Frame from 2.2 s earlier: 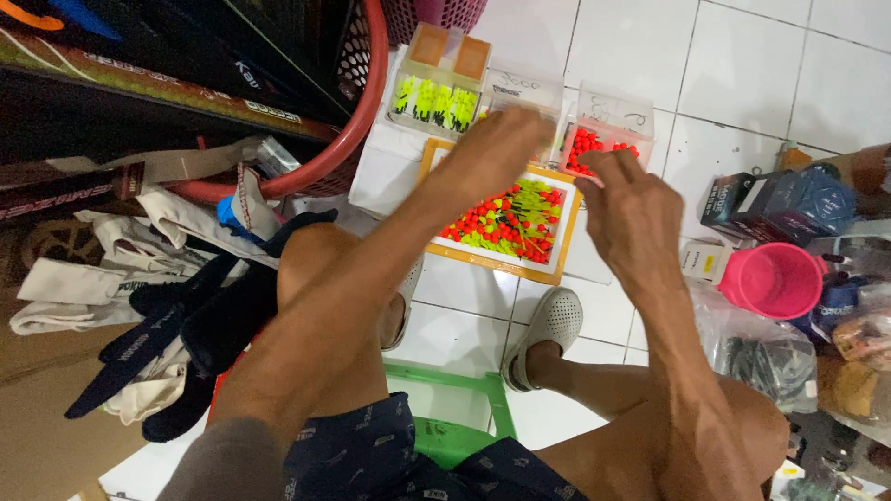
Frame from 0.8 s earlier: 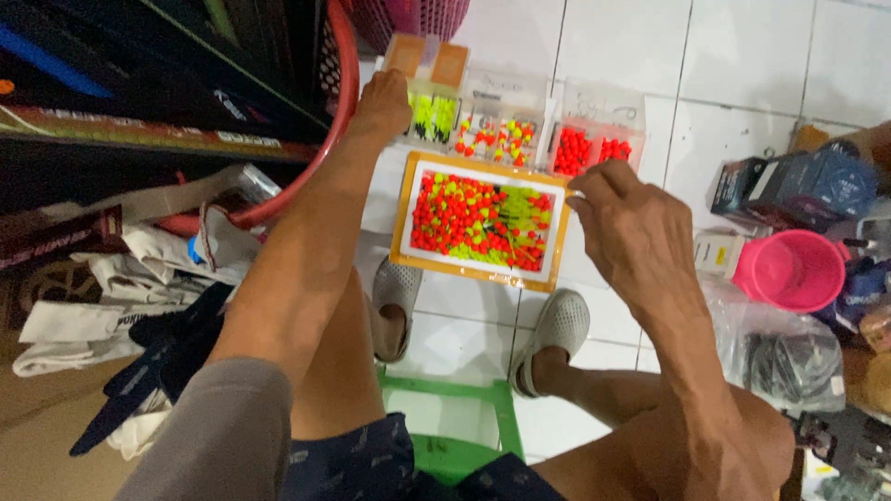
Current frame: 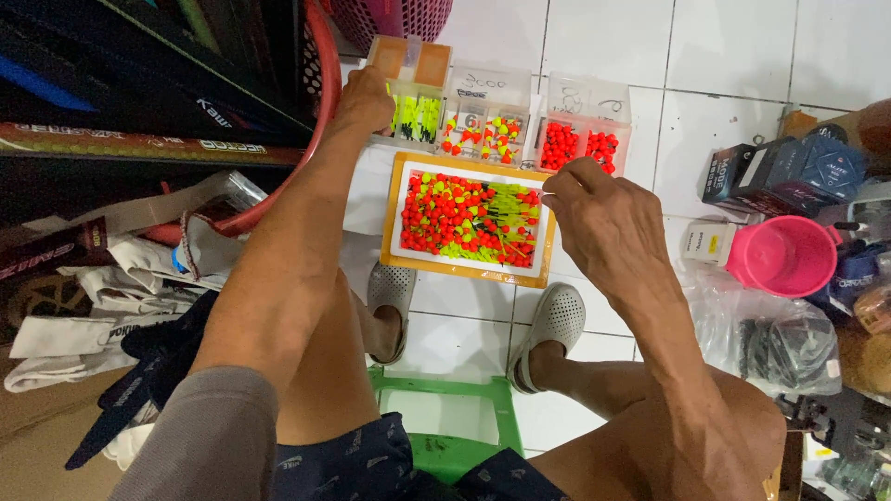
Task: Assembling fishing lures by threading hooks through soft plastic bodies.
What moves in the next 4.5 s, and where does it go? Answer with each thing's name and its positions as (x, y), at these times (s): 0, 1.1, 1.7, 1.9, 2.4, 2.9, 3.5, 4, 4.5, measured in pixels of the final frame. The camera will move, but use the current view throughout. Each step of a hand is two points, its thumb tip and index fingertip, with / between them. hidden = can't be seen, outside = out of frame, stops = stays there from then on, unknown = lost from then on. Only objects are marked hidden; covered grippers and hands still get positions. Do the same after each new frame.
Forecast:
thin yellow-green lure with black tip: hidden hidden hidden hidden hidden (530, 179) (549, 156) (408, 68) hidden
left hand: (382, 118)/(384, 99) (502, 153)/(512, 143) (501, 189)/(497, 193) (502, 186)/(499, 192) (488, 186)/(491, 191) (484, 183)/(494, 187) (520, 178)/(541, 163) (405, 74)/(393, 88) (369, 106)/(386, 91)
right hand: (556, 194)/(558, 190) (530, 250)/(517, 246) (505, 254)/(502, 244) (512, 248)/(509, 240) (495, 252)/(483, 235) (516, 191)/(523, 170) (541, 160)/(554, 147) (573, 156)/(581, 128) (555, 166)/(554, 146)

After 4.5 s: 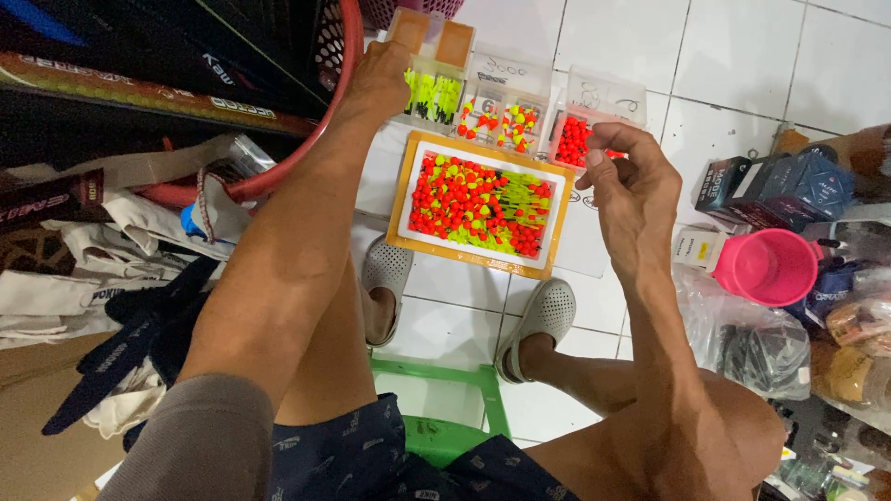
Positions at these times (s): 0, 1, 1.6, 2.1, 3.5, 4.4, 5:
thin yellow-green lure with black tip: hidden hidden hidden hidden (586, 165) (613, 136) (530, 24)
left hand: (387, 78)/(405, 65) (459, 75)/(469, 55) (478, 137)/(514, 138) (484, 135)/(515, 141) (567, 182)/(599, 151) (607, 147)/(630, 120) (527, 41)/(544, 1)
right hand: (592, 154)/(592, 135) (545, 221)/(545, 215) (534, 225)/(533, 214) (518, 223)/(525, 212) (640, 153)/(654, 122) (759, 134)/(766, 114) (749, 137)/(755, 120)

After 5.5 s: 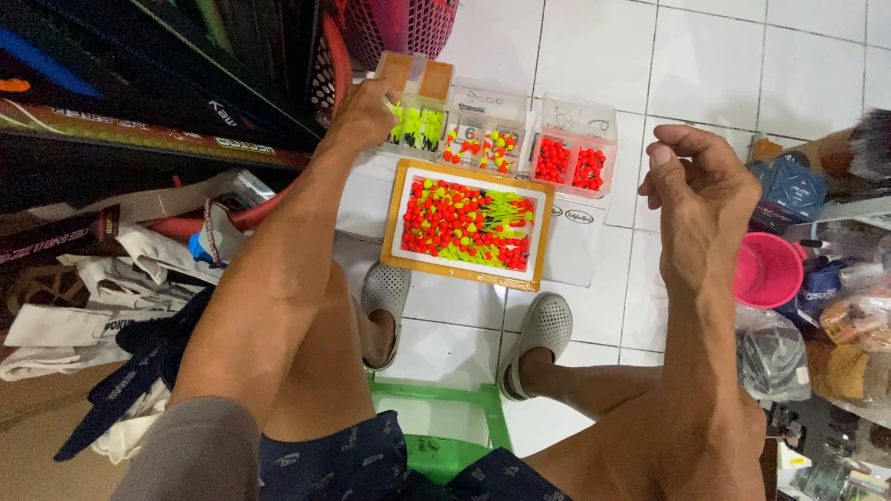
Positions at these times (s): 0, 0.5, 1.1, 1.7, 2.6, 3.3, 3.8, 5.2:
bunch of yellow-green lures with black tips: hidden hidden hidden hidden hidden (509, 214) (515, 193) (516, 190)
left hand: (386, 118)/(400, 105) (376, 112)/(389, 102) (418, 94)/(442, 98) (471, 261)/(473, 258) (465, 246)/(460, 256) (490, 236)/(504, 215) (509, 211)/(517, 209) (505, 199)/(515, 199)
right hand: (659, 149)/(659, 134) (649, 153)/(648, 137) (586, 179)/(580, 168) (510, 222)/(504, 208) (517, 222)/(510, 222) (527, 219)/(519, 217) (520, 200)/(528, 174) (518, 188)/(519, 170)

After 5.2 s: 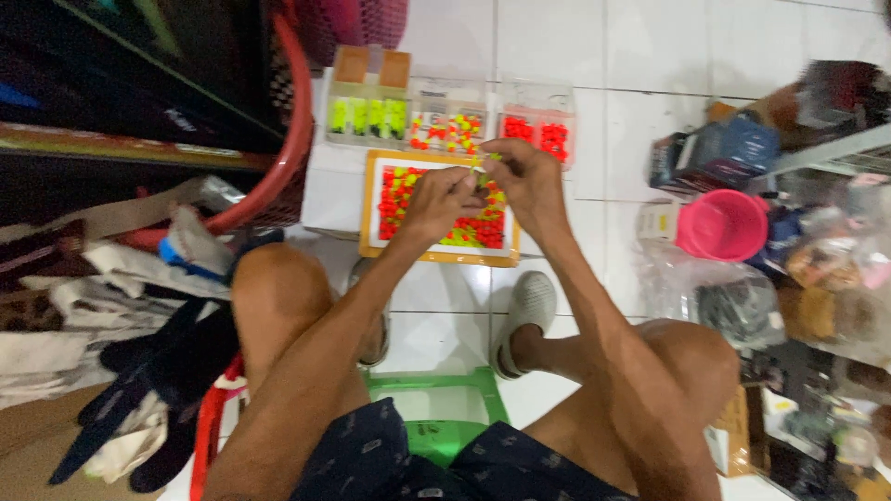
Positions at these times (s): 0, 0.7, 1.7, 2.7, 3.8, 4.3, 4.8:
bunch of yellow-green lures with black tips: (482, 166) (561, 134) (547, 146) (554, 155) (542, 126) (567, 129) (556, 129)
thin yellow-green lure with black tip: (468, 174) (357, 94) hidden hidden hidden hidden hidden
thin yellow-green lure with black tip: hidden hidden hidden (526, 139) (530, 139) (412, 43) (361, 115)
left hand: (472, 177)/(483, 178) (351, 101)/(367, 95) (337, 103)/(343, 89) (523, 157)/(536, 116) (526, 157)/(539, 119) (417, 57)/(414, 29) (349, 154)/(365, 111)
right hand: (483, 164)/(482, 147) (563, 118)/(565, 102) (549, 129)/(550, 114) (559, 120)/(553, 107) (537, 133)/(540, 112) (568, 120)/(570, 98) (559, 122)/(557, 104)

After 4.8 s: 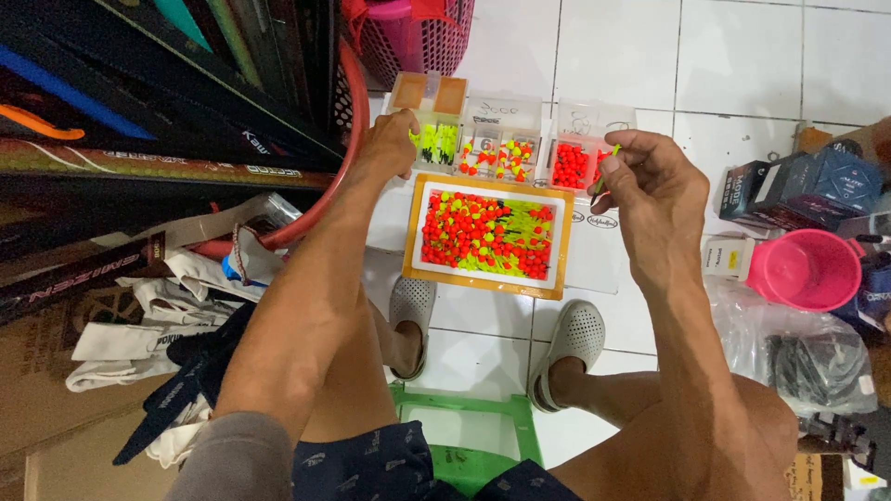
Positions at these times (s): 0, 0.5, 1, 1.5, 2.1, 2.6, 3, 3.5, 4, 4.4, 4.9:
bunch of yellow-green lures with black tips: (606, 167) (593, 173) (585, 175) (574, 178) (601, 166) hidden hidden hidden hidden hidden hidden
thin yellow-green lure with black tip: (412, 136) (407, 118) hidden hidden hidden hidden hidden hidden hidden hidden hidden
thin yellow-green lure with black tip: hidden hidden hidden hidden hidden (580, 167) (563, 144) (478, 87) hidden hidden hidden
left hand: (398, 174)/(416, 133) (401, 126)/(415, 110) (388, 121)/(406, 116) (421, 99)/(440, 81) (574, 188)/(599, 153) (579, 183)/(599, 135) (561, 156)/(576, 112) (481, 101)/(486, 64) (410, 125)/(416, 103) (406, 129)/(411, 113) (390, 135)/(414, 112)
right hand: (609, 160)/(609, 140) (592, 163)/(593, 145) (586, 166)/(586, 147) (574, 172)/(574, 153) (600, 161)/(609, 144) (610, 151)/(611, 135) (620, 149)/(619, 135) (622, 154)/(621, 140) (609, 153)/(607, 141) (606, 155)/(604, 144) (597, 163)/(594, 151)

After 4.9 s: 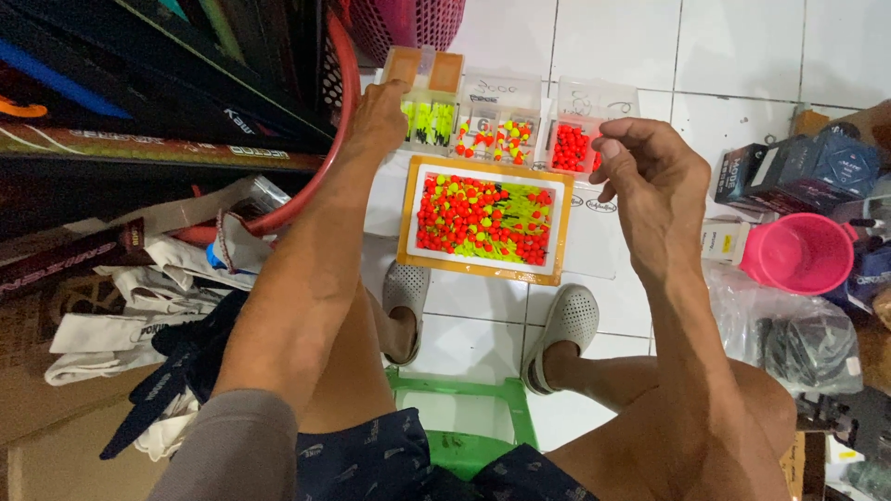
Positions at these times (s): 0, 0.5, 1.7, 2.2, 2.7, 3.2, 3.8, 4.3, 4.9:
bunch of yellow-green lures with black tips: hidden hidden hidden (558, 194) (586, 155) (600, 151) (637, 139) (642, 141) (617, 149)
thin yellow-green lure with black tip: hidden hidden hidden hidden hidden (582, 146) (564, 104) (509, 47) (405, 96)
left hand: (383, 112)/(408, 87) (443, 98)/(459, 85) (454, 124)/(489, 111) (533, 200)/(546, 199) (572, 179)/(578, 174) (575, 161)/(584, 167) (560, 118)/(568, 110) (505, 65)/(510, 41) (385, 103)/(405, 80)
right hand: (607, 143)/(604, 130) (549, 210)/(547, 204) (545, 207)/(544, 212) (565, 201)/(558, 196) (579, 164)/(586, 158) (603, 141)/(604, 142) (642, 131)/(640, 131) (639, 141)/(648, 143) (617, 150)/(623, 147)

